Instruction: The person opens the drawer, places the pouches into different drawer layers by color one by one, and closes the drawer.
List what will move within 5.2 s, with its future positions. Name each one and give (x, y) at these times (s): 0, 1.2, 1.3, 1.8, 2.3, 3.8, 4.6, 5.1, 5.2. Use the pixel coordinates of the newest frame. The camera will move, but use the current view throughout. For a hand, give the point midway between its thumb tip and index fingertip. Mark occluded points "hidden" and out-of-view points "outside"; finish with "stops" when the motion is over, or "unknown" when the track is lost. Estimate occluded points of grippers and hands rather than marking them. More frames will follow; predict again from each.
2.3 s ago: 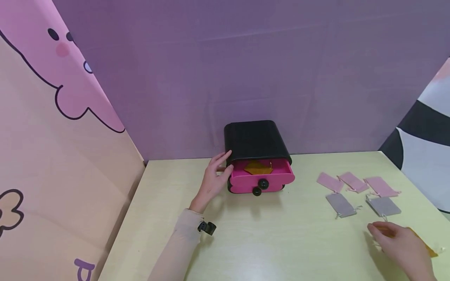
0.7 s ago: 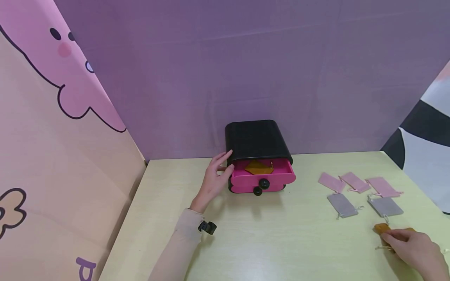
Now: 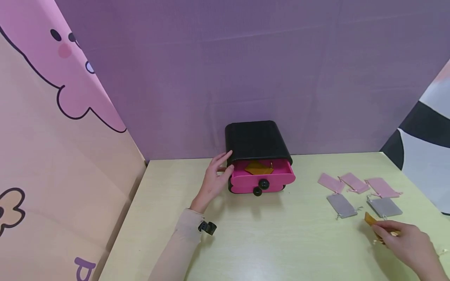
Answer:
mustard yellow drawstring pouch: (373, 223) (344, 209) (344, 207) (338, 199) (329, 190) (297, 169) (273, 167) (262, 165) (262, 165)
right hand: (377, 223) (351, 210) (350, 209) (346, 201) (338, 193) (307, 173) (286, 169) (277, 166) (277, 167)

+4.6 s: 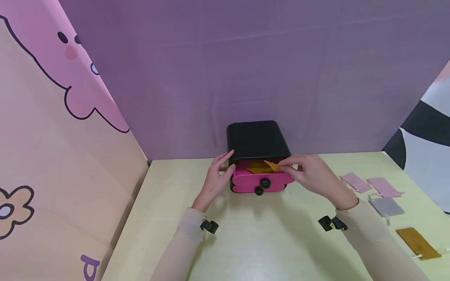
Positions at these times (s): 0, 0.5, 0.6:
mustard yellow drawstring pouch: (274, 166) (264, 164) (263, 164)
right hand: (287, 168) (278, 166) (278, 166)

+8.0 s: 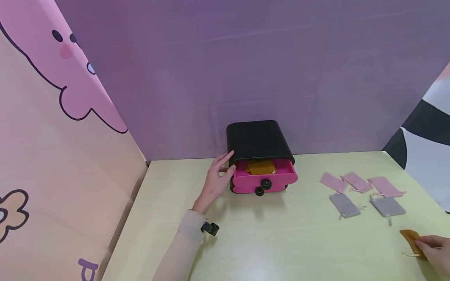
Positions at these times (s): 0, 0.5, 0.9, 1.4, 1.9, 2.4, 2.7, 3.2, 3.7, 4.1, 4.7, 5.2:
mustard yellow drawstring pouch: hidden hidden hidden (392, 227) (382, 222) (371, 215) (364, 210) (352, 202) (341, 191) (331, 182) (308, 171) (285, 164)

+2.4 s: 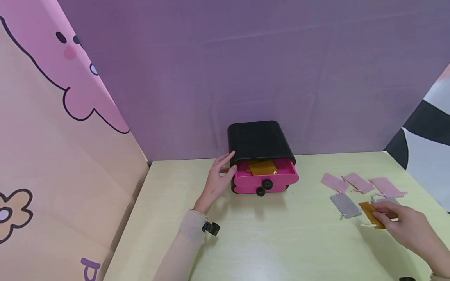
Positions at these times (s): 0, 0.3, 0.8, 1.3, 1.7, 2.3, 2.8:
mustard yellow drawstring pouch: (373, 215) (365, 210) (353, 202) (342, 191) (332, 182) (309, 171) (286, 164)
right hand: (374, 208) (368, 204) (356, 198) (345, 187) (336, 178) (313, 166) (291, 161)

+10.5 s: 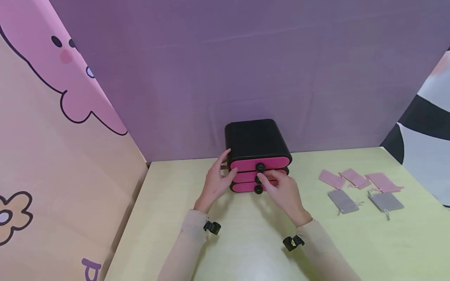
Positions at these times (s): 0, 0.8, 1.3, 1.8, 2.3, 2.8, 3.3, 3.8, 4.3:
pink drawer with black knob: (259, 176) (259, 177) (260, 180) (260, 182) (260, 182) (260, 182) stops
right hand: (267, 175) (266, 180) (267, 181) (268, 184) (268, 186) (269, 186) (268, 188) (269, 190) (270, 193)

